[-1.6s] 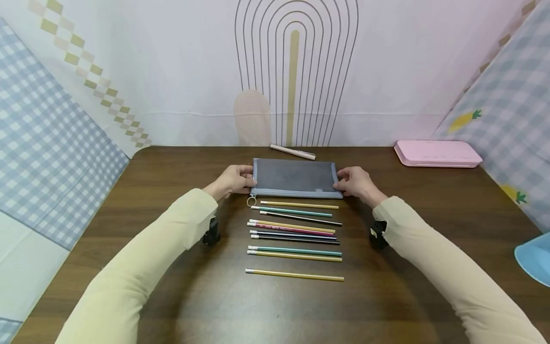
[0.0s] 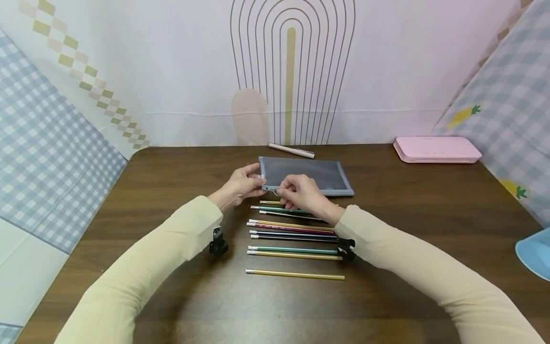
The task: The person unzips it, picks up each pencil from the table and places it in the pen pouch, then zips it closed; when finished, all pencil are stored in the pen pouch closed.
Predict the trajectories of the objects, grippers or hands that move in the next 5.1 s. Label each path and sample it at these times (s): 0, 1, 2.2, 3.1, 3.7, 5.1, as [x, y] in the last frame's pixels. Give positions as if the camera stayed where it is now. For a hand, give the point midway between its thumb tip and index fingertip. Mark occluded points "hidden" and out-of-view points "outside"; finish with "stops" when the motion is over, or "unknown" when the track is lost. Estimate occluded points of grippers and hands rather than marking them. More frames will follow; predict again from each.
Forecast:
gray mesh zipper pouch: [306, 175] [291, 173] [292, 173] [299, 175] [316, 178] [331, 184]
left hand: [264, 172] [253, 173] [252, 174] [259, 171] [266, 175] [327, 191]
right hand: [281, 194] [347, 186] [357, 190] [344, 173] [359, 181] [346, 190]

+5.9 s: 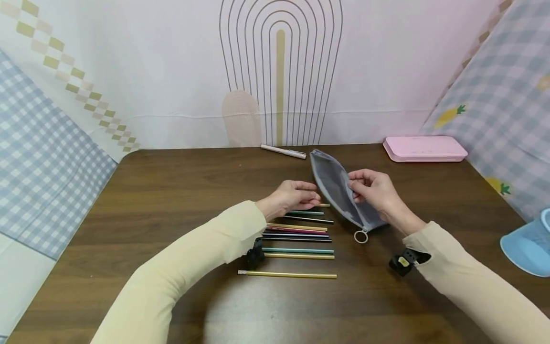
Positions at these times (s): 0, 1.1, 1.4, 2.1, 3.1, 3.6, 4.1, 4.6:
gray mesh zipper pouch: [341, 192] [353, 189] [350, 188] [345, 190] stops
yellow pencil: [324, 204] [287, 199] [295, 181] [331, 183] hidden hidden hidden hidden
teal pencil: [301, 212] [301, 212] [301, 212] [301, 212] [301, 212] [291, 208] [290, 196] [322, 183]
left hand: [317, 191] [280, 200] [292, 188] [334, 181] [321, 187] [284, 210] [282, 200] [317, 181]
right hand: [350, 181] [357, 171] [354, 172] [347, 174] stops

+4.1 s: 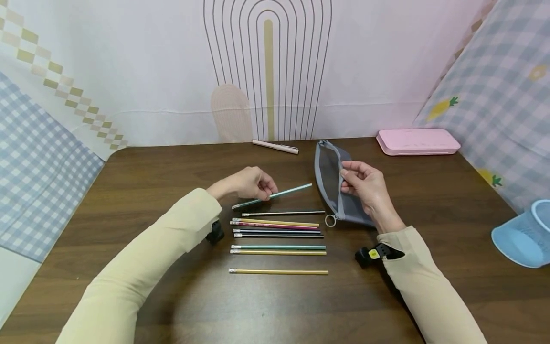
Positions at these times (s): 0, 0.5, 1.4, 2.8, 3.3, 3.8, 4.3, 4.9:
teal pencil: [272, 196] [305, 182] [329, 181] hidden hidden hidden hidden hidden
black and silver pencil: [284, 213] [284, 213] [284, 213] [285, 213] [285, 211] [278, 203] [310, 185] [330, 182]
left hand: [273, 197] [309, 177] [330, 176] [282, 210] [280, 212] [271, 204] [309, 182] [328, 177]

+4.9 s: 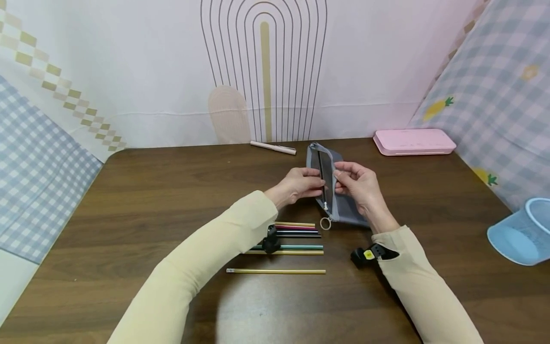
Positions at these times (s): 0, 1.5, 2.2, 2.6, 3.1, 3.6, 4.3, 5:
yellow pencil: [288, 224] [288, 224] [270, 219] [261, 213] [274, 193] [310, 180] [326, 180] hidden
left hand: [324, 177] [273, 217] [269, 217] [260, 213] [274, 194] [312, 177] [328, 177] [303, 198]

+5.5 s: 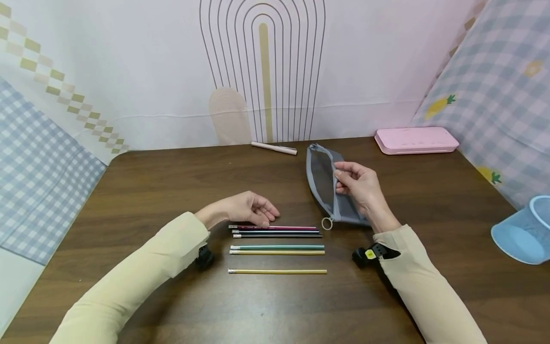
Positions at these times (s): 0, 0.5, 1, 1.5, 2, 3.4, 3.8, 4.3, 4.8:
red patterned pencil: [272, 227] [273, 227] [269, 221] [278, 195] [313, 182] hidden hidden hidden hidden
left hand: [274, 221] [273, 224] [269, 220] [282, 196] [316, 178] [316, 197] [284, 227] [281, 230] [273, 224]

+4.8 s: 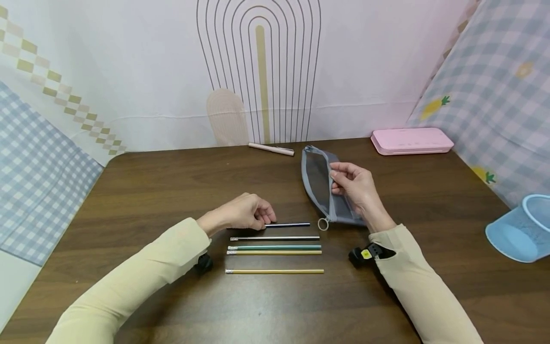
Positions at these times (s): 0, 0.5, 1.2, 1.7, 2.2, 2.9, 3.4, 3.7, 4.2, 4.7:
dark blue pencil: [269, 226] [271, 200] [313, 181] [326, 181] hidden hidden hidden hidden hidden hidden
black and silver pencil: [275, 238] [275, 238] [275, 238] [275, 238] [275, 238] [276, 237] [269, 232] [266, 226] [269, 205] [303, 185]
left hand: [269, 224] [275, 199] [317, 175] [322, 176] [308, 206] [276, 234] [270, 231] [267, 226] [272, 204] [305, 181]

